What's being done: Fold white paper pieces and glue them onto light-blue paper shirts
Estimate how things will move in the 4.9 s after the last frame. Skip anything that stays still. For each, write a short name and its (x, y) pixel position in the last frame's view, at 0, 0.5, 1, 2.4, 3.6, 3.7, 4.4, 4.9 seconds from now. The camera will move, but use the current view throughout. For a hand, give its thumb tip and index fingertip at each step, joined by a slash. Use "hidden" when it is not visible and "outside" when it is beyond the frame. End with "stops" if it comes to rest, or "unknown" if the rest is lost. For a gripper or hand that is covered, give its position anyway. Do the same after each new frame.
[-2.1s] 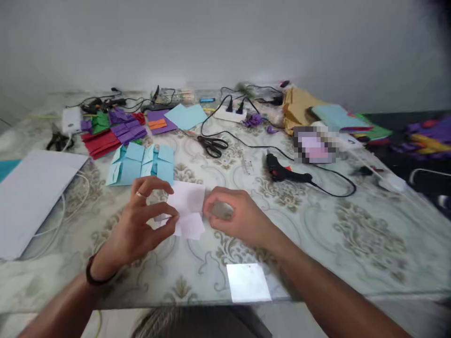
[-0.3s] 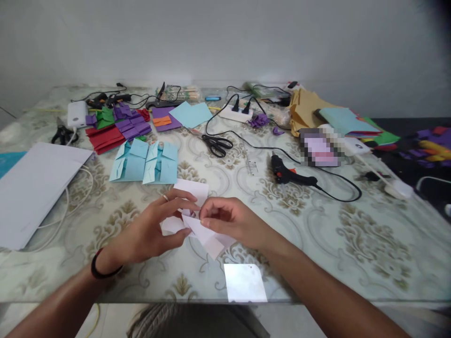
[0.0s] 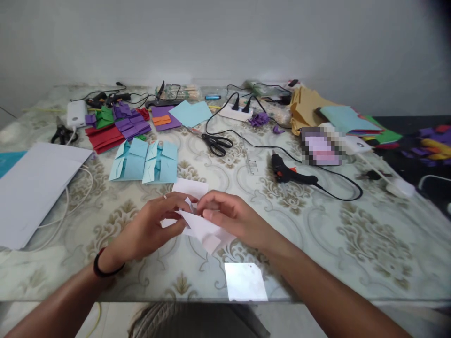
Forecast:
folded white paper piece: (199, 226) (191, 212) (193, 212) (193, 213) (190, 220) (190, 219) (198, 200) (196, 202)
left hand: (185, 222)/(193, 220) (176, 204)/(177, 199) (176, 208)/(184, 203) (189, 216)/(192, 211) (189, 217)/(190, 224) (189, 215)/(187, 224) (189, 215)/(193, 201) (190, 219)/(192, 200)
right hand: (201, 213)/(198, 212) (202, 233)/(198, 205) (207, 223)/(199, 210) (195, 214)/(202, 214) (193, 221)/(196, 224) (193, 220)/(197, 224) (206, 199)/(213, 209) (205, 199)/(214, 211)

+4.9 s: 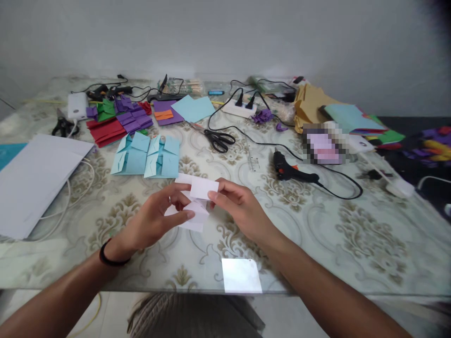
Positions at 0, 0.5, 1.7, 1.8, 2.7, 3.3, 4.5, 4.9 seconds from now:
folded white paper piece: (198, 195) (195, 200) (195, 213) (195, 210) (195, 212) (190, 209) (190, 209) (187, 202)
left hand: (193, 212)/(194, 193) (185, 200)/(194, 206) (196, 212)/(196, 212) (194, 209)/(196, 213) (192, 204)/(197, 198) (186, 199)/(183, 182) (186, 197)/(183, 181) (179, 189)/(174, 180)
right hand: (208, 192)/(216, 204) (208, 193)/(201, 203) (195, 211)/(198, 214) (195, 210)/(198, 209) (199, 211)/(202, 211) (206, 211)/(194, 197) (201, 207)/(192, 202) (203, 219)/(191, 200)

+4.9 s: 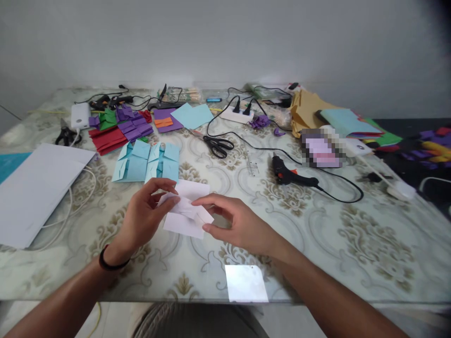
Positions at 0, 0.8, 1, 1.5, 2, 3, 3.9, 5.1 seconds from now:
folded white paper piece: (187, 208) (187, 207) (188, 208) (188, 210) (191, 209) (188, 213) (194, 218) (200, 209)
left hand: (180, 196)/(175, 187) (184, 204)/(181, 186) (184, 200)/(182, 187) (178, 204)/(184, 192) (189, 212)/(187, 200) (184, 205)/(186, 199) (187, 216)/(190, 221) (195, 222)/(195, 206)
right hand: (204, 226)/(191, 207) (202, 222)/(192, 205) (202, 217)/(193, 203) (202, 210)/(201, 211) (204, 207)/(204, 207) (200, 214)/(195, 214) (204, 216)/(197, 218) (201, 210)/(198, 206)

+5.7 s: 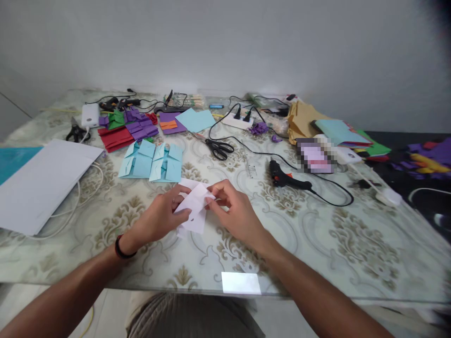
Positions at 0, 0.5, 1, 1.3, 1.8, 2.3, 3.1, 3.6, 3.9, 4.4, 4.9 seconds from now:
folded white paper piece: (195, 203) (195, 207) (196, 213) (196, 207) (198, 190) (252, 33) (235, 89) (232, 88) (230, 84) (218, 95) (218, 117)
left hand: (188, 211)/(191, 196) (190, 215)/(198, 198) (193, 216)/(198, 211) (195, 211)/(196, 207) (193, 200)/(203, 196) (245, 60)/(208, 7) (251, 75)/(229, 51) (240, 79)/(217, 38) (231, 89)/(225, 83) (208, 100)/(211, 74) (208, 105)/(215, 112)
right hand: (207, 199)/(211, 198) (201, 214)/(205, 214) (208, 213)/(201, 217) (200, 211)/(199, 212) (203, 194)/(212, 171) outside (249, 50)/(246, 50) (251, 51)/(252, 60) (247, 69)/(279, 3) (254, 90)/(236, 30) (248, 108)/(226, 102)

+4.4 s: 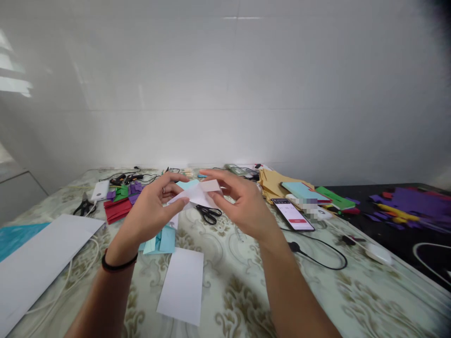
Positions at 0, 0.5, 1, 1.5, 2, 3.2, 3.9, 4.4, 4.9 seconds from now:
folded white paper piece: (194, 195) (195, 207) (191, 216) (193, 218) (196, 210) (188, 190) (192, 195) stops
left hand: (188, 198)/(190, 183) (188, 200)/(194, 202) (189, 209)/(190, 218) (191, 213)/(194, 215) (184, 210)/(188, 209) (180, 184)/(183, 188) (187, 186)/(194, 185) (181, 187)/(182, 180) (177, 190)/(185, 189)
right hand: (213, 192)/(197, 173) (212, 201)/(197, 201) (202, 210)/(190, 216) (198, 213)/(191, 220) (198, 208)/(190, 198) (194, 191)/(195, 182) (197, 187)/(202, 190) (208, 182)/(205, 175) (213, 192)/(205, 185)

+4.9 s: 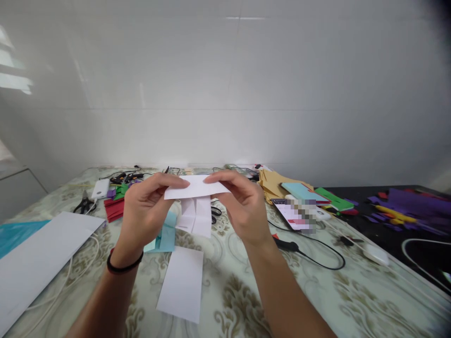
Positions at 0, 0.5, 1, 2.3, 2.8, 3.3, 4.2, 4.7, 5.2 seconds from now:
folded white paper piece: (197, 196) (199, 198) (193, 201) (195, 210) (189, 207) (196, 199) (195, 213) (205, 206) (195, 200)
left hand: (179, 189)/(187, 188) (193, 191)/(190, 189) (194, 192)/(190, 193) (198, 197)/(197, 204) (186, 191)/(189, 195) (191, 189)/(188, 189) (192, 199)/(193, 202) (178, 192)/(177, 196) (196, 197)/(189, 205)
right hand: (215, 191)/(207, 184) (207, 186)/(208, 174) (201, 189)/(200, 183) (200, 194)/(200, 197) (210, 194)/(215, 198) (203, 187)/(205, 192) (197, 197)/(197, 203) (209, 187)/(213, 191) (203, 189)/(203, 193)

